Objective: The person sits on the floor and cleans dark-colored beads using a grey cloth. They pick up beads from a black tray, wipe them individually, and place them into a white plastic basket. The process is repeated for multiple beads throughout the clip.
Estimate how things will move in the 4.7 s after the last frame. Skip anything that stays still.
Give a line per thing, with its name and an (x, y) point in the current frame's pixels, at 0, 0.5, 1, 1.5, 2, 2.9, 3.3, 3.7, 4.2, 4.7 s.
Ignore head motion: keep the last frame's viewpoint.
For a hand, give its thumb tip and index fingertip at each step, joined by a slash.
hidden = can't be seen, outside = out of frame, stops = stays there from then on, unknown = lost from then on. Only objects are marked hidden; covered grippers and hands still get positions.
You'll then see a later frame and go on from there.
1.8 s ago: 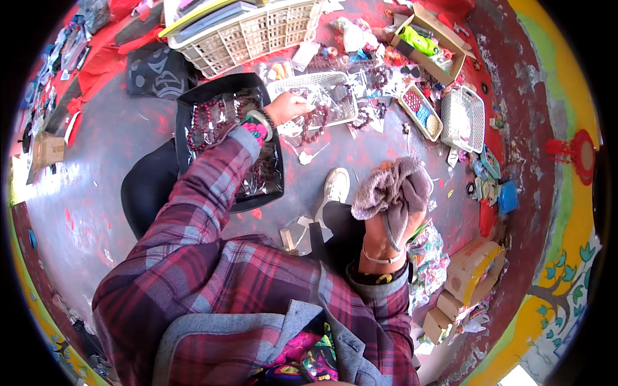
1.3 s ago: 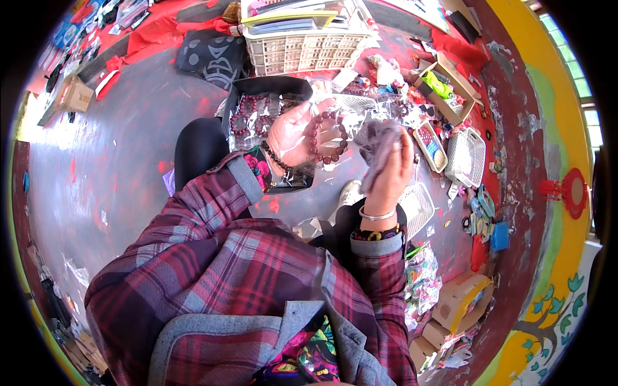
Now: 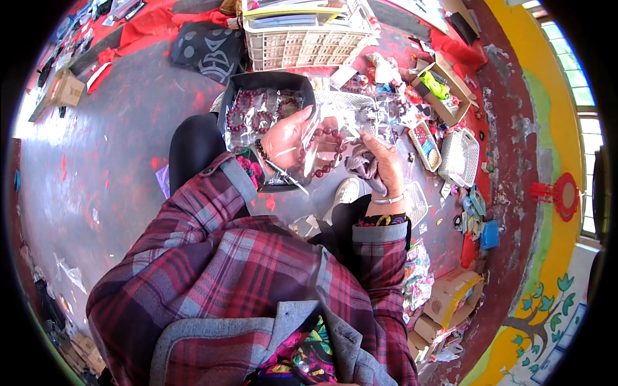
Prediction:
grey cloth: (365, 164) (313, 171) (288, 144) (355, 126) (367, 144) (353, 156) (322, 181) (347, 177) (349, 177) (371, 170)
bagged dark red bead bracelet: (323, 152) (317, 139) (325, 133) (322, 150) (277, 120) (263, 112) (245, 102) stops
bagged dark red bead bracelet: hidden hidden hidden hidden hidden (331, 108) (331, 108) (331, 108) (336, 111) (361, 91)
left hand: (309, 107)/(341, 122) (304, 110)/(330, 118) (292, 140)/(299, 118) (317, 115)/(343, 118) (264, 97)/(287, 98) (278, 94)/(273, 85) (319, 97)/(318, 93) (321, 133)/(319, 126) (328, 111)/(325, 112) (319, 82)/(326, 76)
right hand: (369, 135)/(357, 137) (309, 177)/(299, 161) (294, 153)/(295, 125) (363, 122)/(372, 113) (375, 134)/(376, 127) (360, 149)/(357, 138) (327, 183)/(325, 165) (353, 182)/(354, 163) (356, 178)/(355, 161) (378, 159)/(373, 150)

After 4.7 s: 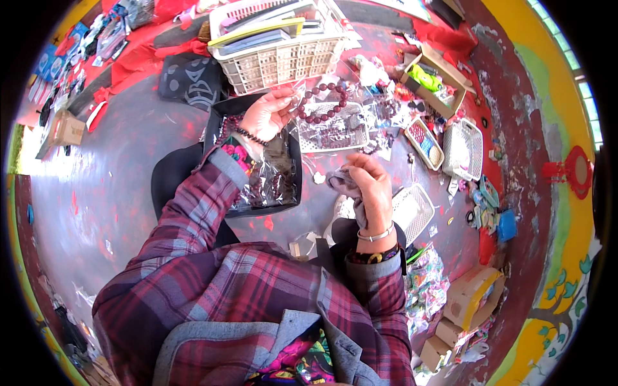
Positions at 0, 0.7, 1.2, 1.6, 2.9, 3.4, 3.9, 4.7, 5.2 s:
grey cloth: (346, 185) (306, 192) (265, 174) (281, 149) (319, 190) (282, 163) (323, 137) (347, 151) (341, 157)
bagged dark red bead bracelet: (323, 102) (285, 153) (271, 135) (267, 168) (283, 138) (273, 136) (297, 175) (232, 174) (261, 164)
left hand: (285, 100)/(291, 92) (264, 123)/(305, 126) (255, 130)/(280, 122) (274, 134)/(295, 129) (261, 116)/(300, 116) (256, 118)/(284, 113) (288, 145)/(314, 152) (230, 146)/(231, 143) (259, 157)/(260, 152)
right hand: (352, 172)/(346, 162) (310, 164)/(301, 163) (275, 176)/(270, 153) (286, 143)/(291, 122) (314, 157)/(303, 156) (299, 162)/(293, 142) (328, 135)/(333, 123) (357, 135)/(352, 129) (351, 139)/(345, 134)

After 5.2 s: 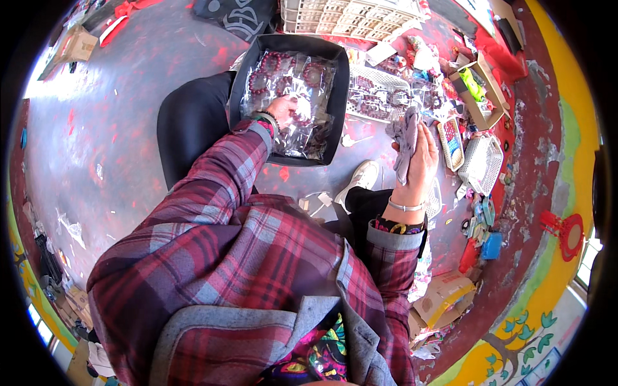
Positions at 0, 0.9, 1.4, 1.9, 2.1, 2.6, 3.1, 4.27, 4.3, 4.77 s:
grey cloth: (405, 140) (446, 177) (408, 189) (419, 184) (415, 184) (424, 176) (346, 147) (410, 154) (409, 157) (385, 153)
bagged dark red bead bracelet: hidden hidden (371, 89) (371, 89) (371, 89) (404, 91) hidden (395, 119) (400, 119) (352, 100)
bagged dark red bead bracelet: hidden hidden (378, 106) (378, 106) (377, 105) (390, 99) (337, 167) (332, 132) (334, 131) (328, 126)
left hand: (298, 104)/(301, 98) (320, 115)/(324, 110) (371, 113)/(374, 105) (372, 107)/(372, 104) (371, 116)/(373, 108) (390, 94)/(404, 87) (349, 122)/(369, 125) (348, 98)/(361, 107) (346, 91)/(357, 107) (346, 96)/(363, 92)
right hand: (422, 128)/(415, 119) (466, 175)/(460, 155) (418, 177)/(402, 166) (428, 176)/(410, 169) (424, 177)/(406, 168) (442, 163)/(426, 152) (350, 149)/(363, 127) (420, 141)/(419, 132) (422, 143)/(422, 133) (392, 147)/(405, 129)

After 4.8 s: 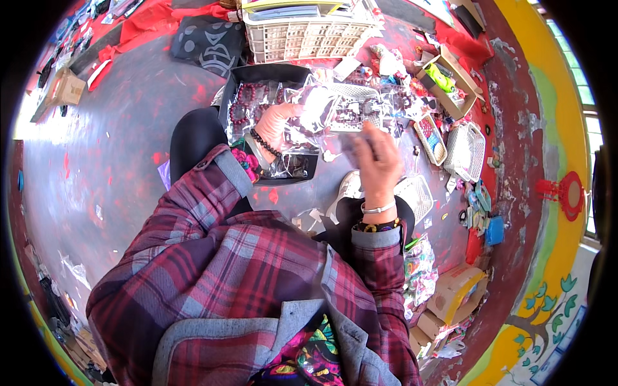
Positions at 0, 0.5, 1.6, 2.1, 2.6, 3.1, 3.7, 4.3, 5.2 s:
grey cloth: (351, 150) (318, 126) (337, 123) (333, 128) (341, 129) (357, 139) (356, 125) (379, 135) (325, 148)
bagged dark red bead bracelet: (311, 108) (311, 151) (266, 94) stops
bagged dark red bead bracelet: (295, 135) (306, 161) hidden hidden (265, 99) (319, 140) (320, 168) (303, 161) (310, 193)
left hand: (307, 107)/(323, 101) (320, 123)/(331, 127) (264, 90)/(256, 84) (267, 110)/(267, 100) (273, 92)/(271, 81) (308, 91)/(341, 112) (326, 132)/(350, 150) (317, 131)/(328, 138) (321, 150)/(341, 171)
right hand: (357, 143)/(365, 124) (328, 133)/(334, 111) (348, 119)/(349, 110) (340, 125)/(339, 115) (352, 122)/(349, 112) (355, 149)/(366, 125) (362, 128)/(368, 122) (391, 131)/(387, 126) (336, 142)/(340, 134)

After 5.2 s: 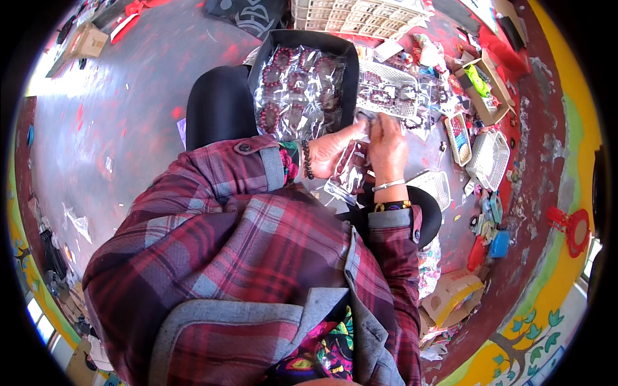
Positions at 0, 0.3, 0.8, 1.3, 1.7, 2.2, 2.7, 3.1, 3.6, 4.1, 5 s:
grey cloth: (365, 125) (388, 121) (366, 116) (356, 113) (352, 117) (354, 134) (413, 187) (430, 144) (416, 126) (430, 121) (338, 114)
bagged dark red bead bracelet: (350, 169) (309, 101) (280, 105) (273, 97) (274, 95) (275, 87) stops
bagged dark red bead bracelet: (413, 120) (413, 120) (413, 120) (413, 120) (413, 120) (413, 120) (413, 120) (413, 120) (421, 118) (434, 93) (354, 55)
left hand: (362, 127)/(377, 152) (311, 96)/(317, 94) (271, 92)/(269, 91) (283, 111)/(272, 98) (284, 116)/(274, 98) (284, 101)/(276, 87) (359, 71)/(363, 69) (370, 63)/(376, 67) (353, 69)/(358, 71) (358, 79)/(363, 80) (333, 20)/(371, 34)
right hand: (377, 121)/(382, 114) (399, 119)/(403, 114) (377, 111)/(381, 103) (369, 113)/(372, 103) (363, 116)/(367, 106) (364, 131)/(358, 124) (417, 168)/(410, 171) (434, 133)/(436, 130) (425, 118)/(426, 120) (438, 115)/(437, 114) (350, 107)/(351, 90)

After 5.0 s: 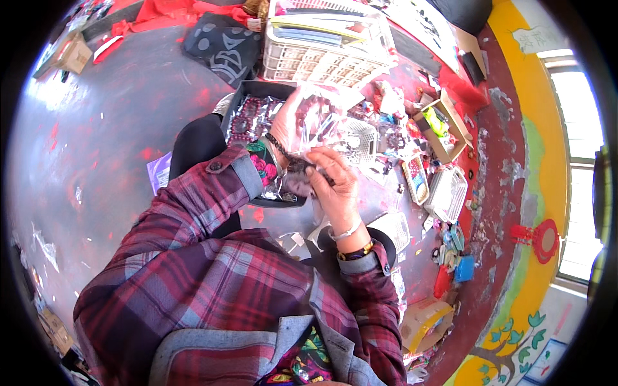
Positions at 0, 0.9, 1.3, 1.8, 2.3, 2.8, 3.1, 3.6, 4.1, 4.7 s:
grey cloth: (301, 179) (333, 133) (382, 154) (380, 180) (347, 167) (305, 153) (329, 140) (386, 158) (377, 182) (442, 205)
bagged dark red bead bracelet: (319, 121) (323, 158) (336, 152) (336, 161) (333, 135) (333, 134) (316, 169) (306, 117) (271, 149) (265, 140)
left hand: (302, 84)/(336, 97) (327, 129)/(347, 137) (331, 119)/(358, 136) (309, 120)/(329, 137) (308, 96)/(345, 109) (310, 110)/(345, 119) (331, 117)/(359, 133) (298, 81)/(328, 89) (280, 134)/(277, 130) (276, 140)/(272, 138)
right hand: (313, 171)/(314, 156) (339, 133)/(351, 112) (396, 151)/(392, 139) (389, 153)/(385, 149) (313, 189)/(306, 178) (307, 169)/(313, 142) (334, 141)/(348, 120) (402, 146)/(406, 141) (388, 169)/(392, 160) (455, 206)/(452, 184)

